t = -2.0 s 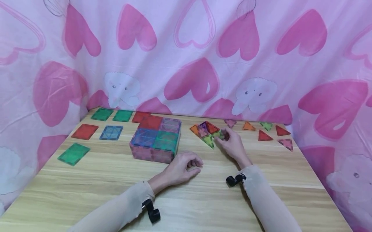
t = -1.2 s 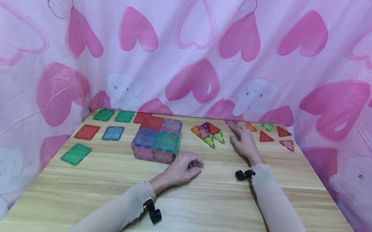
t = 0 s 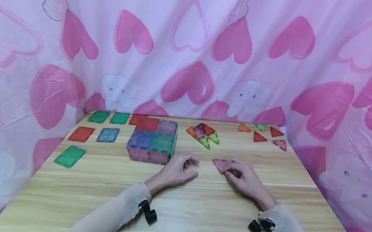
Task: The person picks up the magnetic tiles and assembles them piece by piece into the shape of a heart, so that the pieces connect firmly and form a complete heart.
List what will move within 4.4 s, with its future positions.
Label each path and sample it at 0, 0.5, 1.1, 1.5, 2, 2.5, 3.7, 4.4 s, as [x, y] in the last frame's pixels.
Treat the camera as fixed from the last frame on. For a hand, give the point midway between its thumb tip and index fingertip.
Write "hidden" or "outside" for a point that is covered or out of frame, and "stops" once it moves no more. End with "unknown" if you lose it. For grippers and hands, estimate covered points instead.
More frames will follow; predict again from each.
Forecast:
pink triangular magnetic tile: [220, 164] [212, 169] [208, 171] [203, 174] [195, 166] stops
red triangular magnetic tile: [259, 137] [259, 137] [259, 137] [256, 138] [254, 142] [251, 142] [208, 169] [206, 168]
left hand: [199, 170] [204, 175] [204, 178] [201, 181] [201, 169] [201, 169] [199, 172] [199, 171]
right hand: [225, 175] [233, 160] [266, 138] [260, 142] [257, 143] [254, 145] [211, 172] [211, 170]

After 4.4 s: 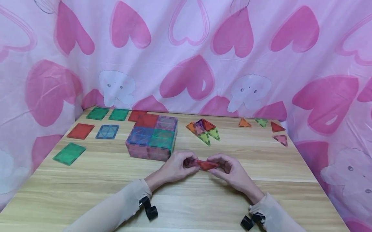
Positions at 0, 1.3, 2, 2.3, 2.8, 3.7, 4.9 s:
pink triangular magnetic tile: [193, 163] [192, 163] [192, 163] [192, 164] [192, 163] [192, 163] [238, 142]
red triangular magnetic tile: [206, 165] [206, 165] [207, 166] [206, 165] [206, 165] [205, 166] [247, 146]
pink triangular magnetic tile: [282, 139] [281, 139] [273, 146] [272, 149] [245, 153] [217, 167] [251, 155]
right hand: [211, 167] [284, 143] [274, 151] [274, 145] [243, 155] [213, 172] [254, 155]

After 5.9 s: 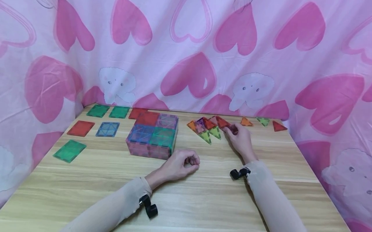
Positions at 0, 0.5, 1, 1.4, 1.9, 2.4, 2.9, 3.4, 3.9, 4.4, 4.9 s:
orange triangular magnetic tile: [246, 122] [246, 122] [245, 122] [247, 127] [246, 145] [216, 165] [201, 175] [202, 175] [201, 173] [196, 167] [193, 165]
lime green triangular magnetic tile: [264, 121] [264, 121] [264, 121] [264, 121] [264, 121] [264, 121] [264, 121] [264, 121] [264, 120] [258, 130] [251, 141]
left hand: [199, 168] [199, 167] [199, 167] [199, 167] [199, 168] [200, 167] [203, 166] [204, 173] [203, 177] [202, 173] [201, 169]
right hand: [227, 128] [225, 126] [248, 121] [249, 129] [248, 150] [220, 172] [225, 160] [257, 132] [261, 127] [259, 132] [251, 141]

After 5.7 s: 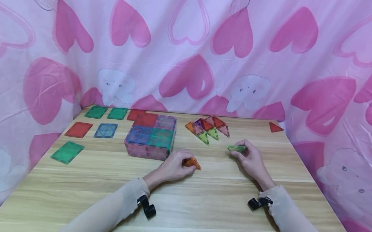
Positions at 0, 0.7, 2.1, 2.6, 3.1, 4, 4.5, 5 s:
lime green triangular magnetic tile: [237, 149] [205, 164] stops
red triangular magnetic tile: [275, 128] [275, 128] [275, 128] [275, 127] [275, 127] [272, 141] [257, 144] [225, 163]
right hand: [234, 150] [207, 167] [277, 132] [279, 135] [275, 134] [271, 141] [258, 148] [226, 166]

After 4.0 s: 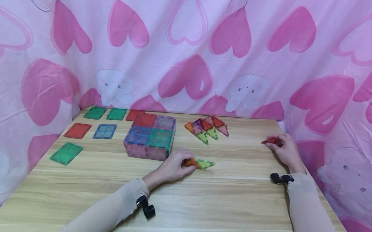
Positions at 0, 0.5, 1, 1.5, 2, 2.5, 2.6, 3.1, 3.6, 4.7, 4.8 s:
orange triangular magnetic tile: [192, 163] [192, 163] [192, 163] [192, 164] [198, 174] [197, 174] [196, 175] [196, 175] [196, 175] [196, 181] [196, 181]
lime green triangular magnetic tile: [204, 164] [205, 164] [204, 164] [205, 164] [209, 172] [209, 173] [209, 173] [209, 173] [209, 173] [208, 177] [208, 178]
red triangular magnetic tile: [271, 140] [256, 144] [224, 163] [214, 168] [220, 174] [221, 175] [220, 175] stops
green square magnetic tile: [66, 153] [66, 153] [66, 153] [66, 153] [66, 153] [66, 153] [66, 153] [66, 153] [67, 152] [80, 138] [88, 137]
left hand: [196, 168] [196, 168] [196, 168] [197, 168] [203, 159] [144, 126] [128, 124] [78, 130] [70, 145] [77, 136] [85, 136]
right hand: [270, 140] [257, 147] [226, 166] [215, 172] [219, 177] [220, 178] [220, 179] [220, 179] [219, 179] [220, 182] [219, 182]

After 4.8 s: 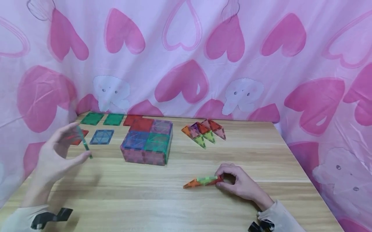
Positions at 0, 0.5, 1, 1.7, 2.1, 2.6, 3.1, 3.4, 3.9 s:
pink triangular magnetic tile: [206, 123] [206, 123] [206, 123] [206, 123] [206, 123] [206, 123] [206, 123] [210, 124] [229, 137]
red triangular magnetic tile: [214, 126] [214, 126] [214, 126] [214, 126] [214, 126] [214, 126] [214, 125] [218, 126] [239, 138]
pink triangular magnetic tile: [220, 133] [220, 133] [220, 133] [220, 133] [220, 133] [220, 133] [220, 132] [225, 132] [248, 144]
green square magnetic tile: [84, 142] [152, 150] [190, 161] [189, 170] stops
left hand: [81, 141] [153, 150] [193, 162] [193, 170] stops
right hand: [217, 185] [216, 186] [217, 186] [218, 186] [230, 158] [225, 136] [224, 134] [227, 134] [251, 145]

